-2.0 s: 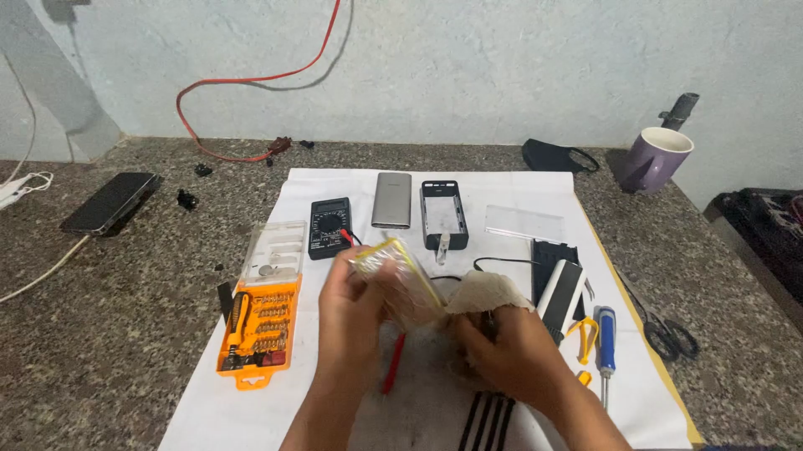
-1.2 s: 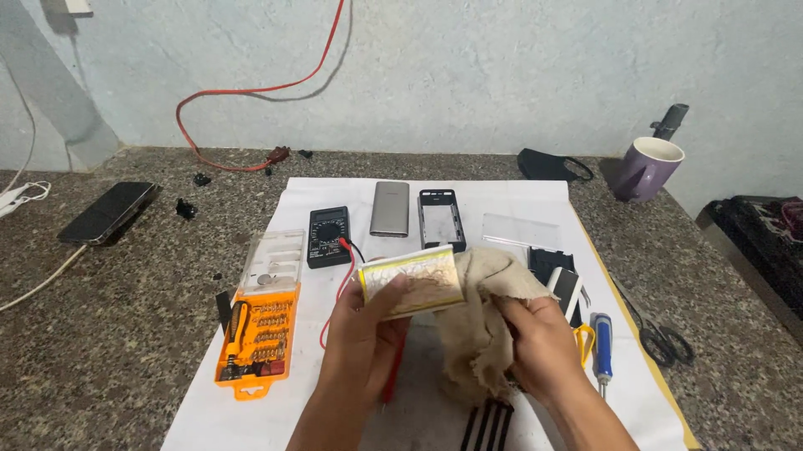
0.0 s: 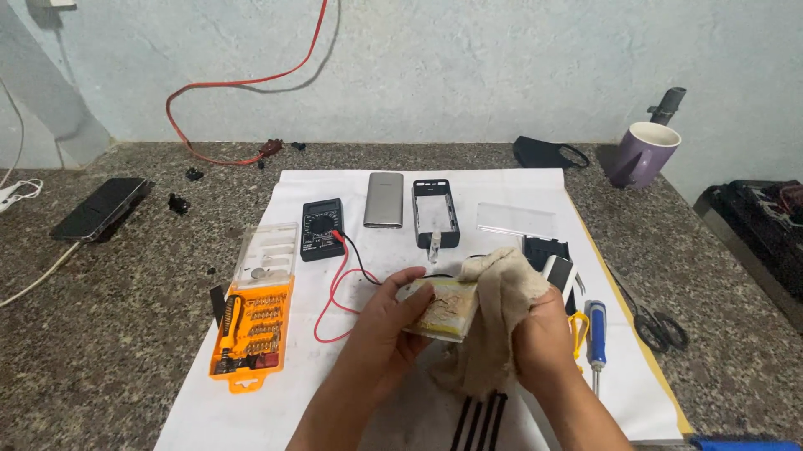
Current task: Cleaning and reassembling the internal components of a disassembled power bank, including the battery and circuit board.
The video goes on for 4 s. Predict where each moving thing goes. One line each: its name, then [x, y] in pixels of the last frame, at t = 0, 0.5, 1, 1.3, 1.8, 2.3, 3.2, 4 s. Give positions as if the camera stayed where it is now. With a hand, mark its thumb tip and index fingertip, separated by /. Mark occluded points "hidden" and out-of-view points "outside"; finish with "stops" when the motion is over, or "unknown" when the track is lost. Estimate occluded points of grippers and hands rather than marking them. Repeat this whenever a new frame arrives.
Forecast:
silver pouch battery with yellow edges: [444, 308] [437, 305] [429, 302] [427, 302] [431, 299] [424, 296] [414, 265] [369, 258]
beige cleaning cloth: [494, 316] [480, 323] [473, 312] [470, 312] [472, 314] [467, 320] [496, 304] [540, 293]
left hand: [427, 288]/[424, 273] [422, 284]/[419, 272] [421, 281]/[427, 284] [422, 281]/[428, 283] [421, 282]/[417, 262] [410, 278]/[403, 254] [402, 278]/[381, 273] [348, 267]/[341, 246]
right hand: [501, 267]/[465, 271] [462, 295]/[450, 274] [465, 290]/[446, 272] [460, 297]/[450, 299] [458, 300]/[453, 286] [474, 271]/[450, 277] [481, 299]/[469, 276] [566, 273]/[549, 269]

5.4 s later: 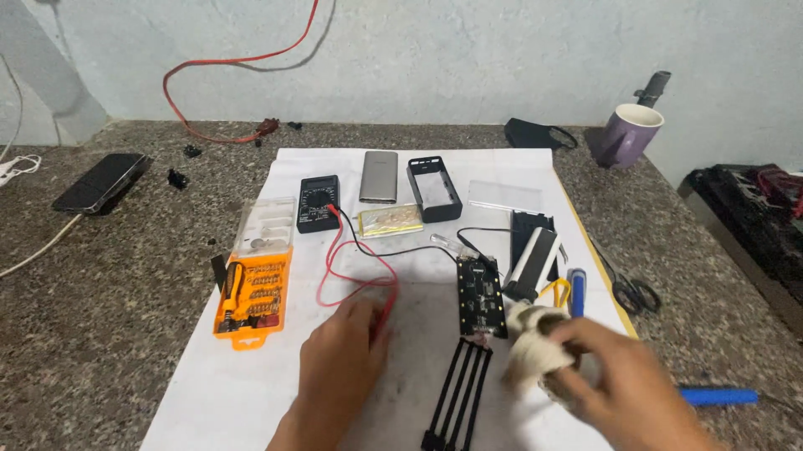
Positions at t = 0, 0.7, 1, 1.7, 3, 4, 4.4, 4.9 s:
beige cleaning cloth: [540, 355] [523, 401] stops
black circuit board with attached cables: [479, 311] [479, 311] [479, 329] [445, 320] [456, 325] [427, 376] stops
small clear spray bottle: [444, 243] [431, 247] [450, 236] [495, 273] [501, 313] [465, 288] [470, 259] [458, 261]
left hand: [392, 333]/[377, 321] [460, 414]/[432, 362] [412, 415]/[412, 406] [383, 309]/[375, 308] [398, 190]/[376, 193] [432, 278]/[408, 240] [419, 277]/[422, 254] [425, 278]/[425, 264]
right hand: [560, 366]/[549, 346] [444, 261]/[449, 246] [462, 248]/[466, 242] [484, 278]/[469, 281] [444, 314]/[439, 301] [429, 294]/[433, 307] [463, 277]/[457, 278] [472, 277]/[445, 263]

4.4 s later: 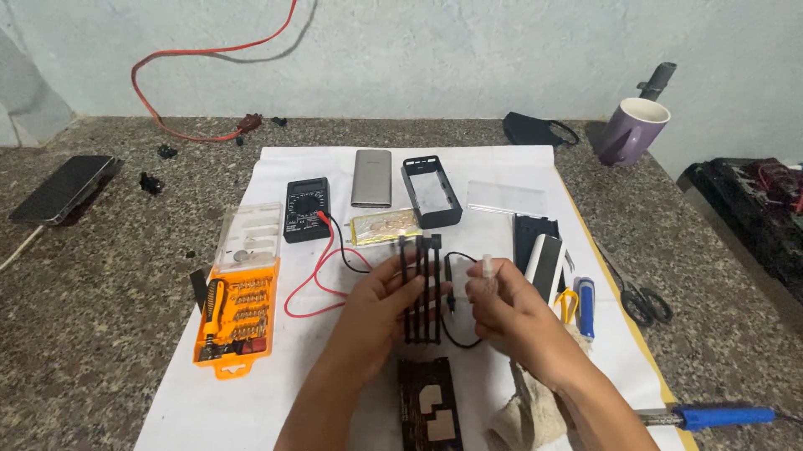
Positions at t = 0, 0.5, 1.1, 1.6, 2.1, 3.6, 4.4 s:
small clear spray bottle: [487, 272] [472, 276] [462, 266] [458, 266] [454, 276] [482, 256] [473, 272]
left hand: [424, 281]/[427, 254] [430, 281]/[430, 265] [432, 287]/[436, 266] [418, 261]/[440, 257] [416, 259]/[440, 260] [441, 274]/[456, 258] [416, 283]/[408, 249]
right hand: [473, 283]/[465, 282] [484, 285]/[453, 267] [476, 277]/[456, 257] [470, 277]/[450, 257] [459, 283]/[440, 265] [490, 260]/[471, 245] [482, 266]/[480, 257]

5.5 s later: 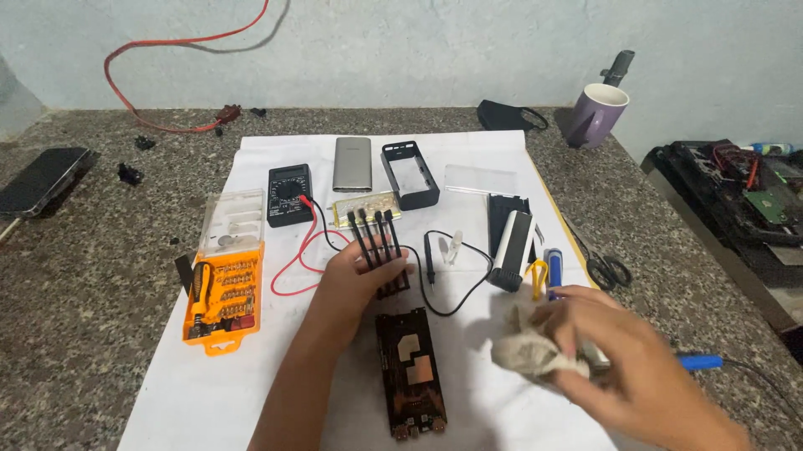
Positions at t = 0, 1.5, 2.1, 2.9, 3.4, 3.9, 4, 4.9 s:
beige cleaning cloth: [537, 347] [453, 299] [450, 303] [460, 317] [459, 311] [473, 281] [472, 282] [503, 268]
black circuit board with attached cables: [405, 351] [396, 314] [409, 325] [405, 325] [398, 339] [394, 356] [390, 351] [392, 337]
left hand: [405, 263]/[399, 250] [405, 247]/[401, 236] [418, 275]/[399, 238] [426, 264]/[403, 236] [424, 284]/[412, 246] [428, 308]/[433, 281] [427, 303]/[439, 283] [433, 274]/[430, 278]
right hand: [544, 367]/[559, 362] [452, 237]/[426, 232] [443, 268]/[430, 261] [430, 269]/[425, 269] [450, 277]/[431, 260] [488, 248]/[485, 237] [483, 234]/[477, 231] [520, 228]/[512, 213]

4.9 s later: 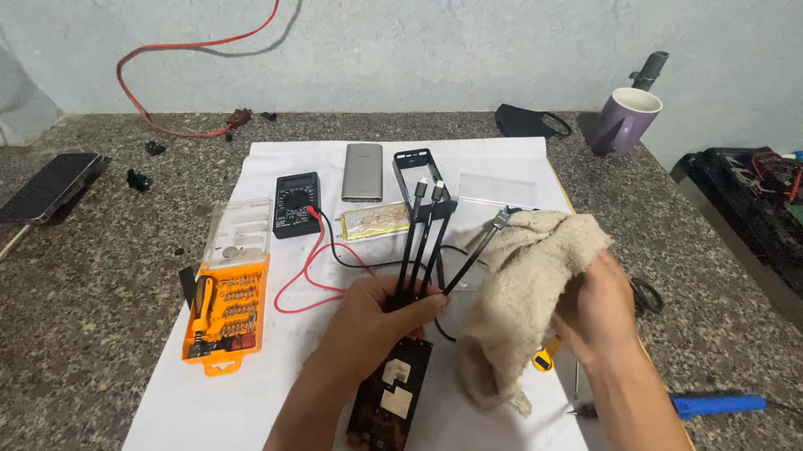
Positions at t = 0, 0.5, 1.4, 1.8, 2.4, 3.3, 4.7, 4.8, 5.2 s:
beige cleaning cloth: [521, 294] [514, 291] [488, 324] [479, 338] [486, 335] [501, 316] [514, 304] stops
black circuit board with attached cables: [398, 371] [407, 383] [413, 380] [410, 384] [422, 363] [416, 382] [406, 371] stops
left hand: [444, 302]/[441, 306] [456, 313]/[455, 317] [463, 316]/[460, 317] [470, 328]/[450, 298] [451, 305]/[432, 276] [463, 326]/[456, 303] [462, 305]/[466, 300] [458, 304]/[464, 300] [464, 310]/[471, 305]
right hand: [541, 251]/[532, 234] [522, 257]/[519, 241] [484, 269]/[475, 282] [453, 321]/[476, 318] [455, 308]/[457, 313] [509, 263]/[503, 251] [527, 251]/[528, 242] [525, 253]/[526, 241] [516, 260]/[513, 231]

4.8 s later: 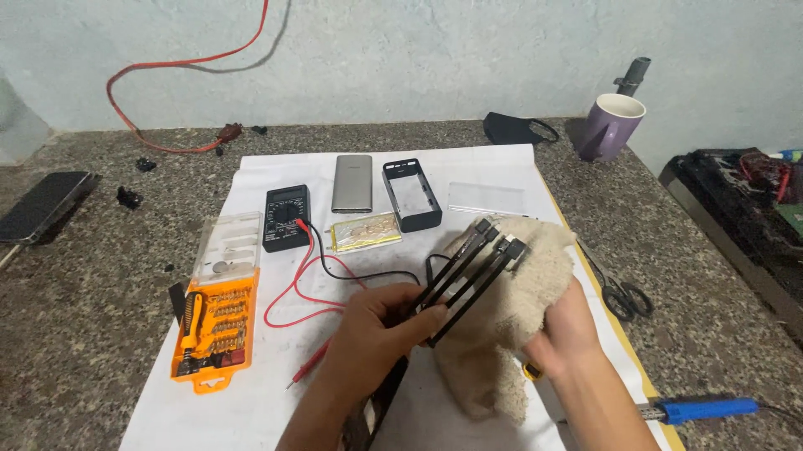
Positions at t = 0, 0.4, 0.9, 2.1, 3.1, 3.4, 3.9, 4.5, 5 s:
beige cleaning cloth: [504, 311] [498, 313] [490, 328] [494, 320] [473, 334] [475, 347] [480, 339] [500, 324] [499, 323]
black circuit board with attached cables: [390, 382] [393, 385] [401, 390] [391, 387] [417, 379] [420, 378] [421, 385] [420, 390] [427, 394]
left hand: [444, 313]/[451, 309] [449, 320]/[457, 315] [453, 322]/[453, 328] [443, 307]/[443, 311] [433, 305]/[455, 283] [433, 310]/[442, 277] [441, 318]/[426, 297] [436, 328]/[451, 299] [461, 314]/[443, 331]
right hand: [510, 260]/[511, 248] [501, 268]/[498, 239] [509, 285]/[491, 254] [500, 270]/[502, 261] [472, 315]/[442, 300] [456, 313]/[467, 318] [463, 282]/[472, 307] [503, 255]/[492, 252] [504, 258]/[498, 253]

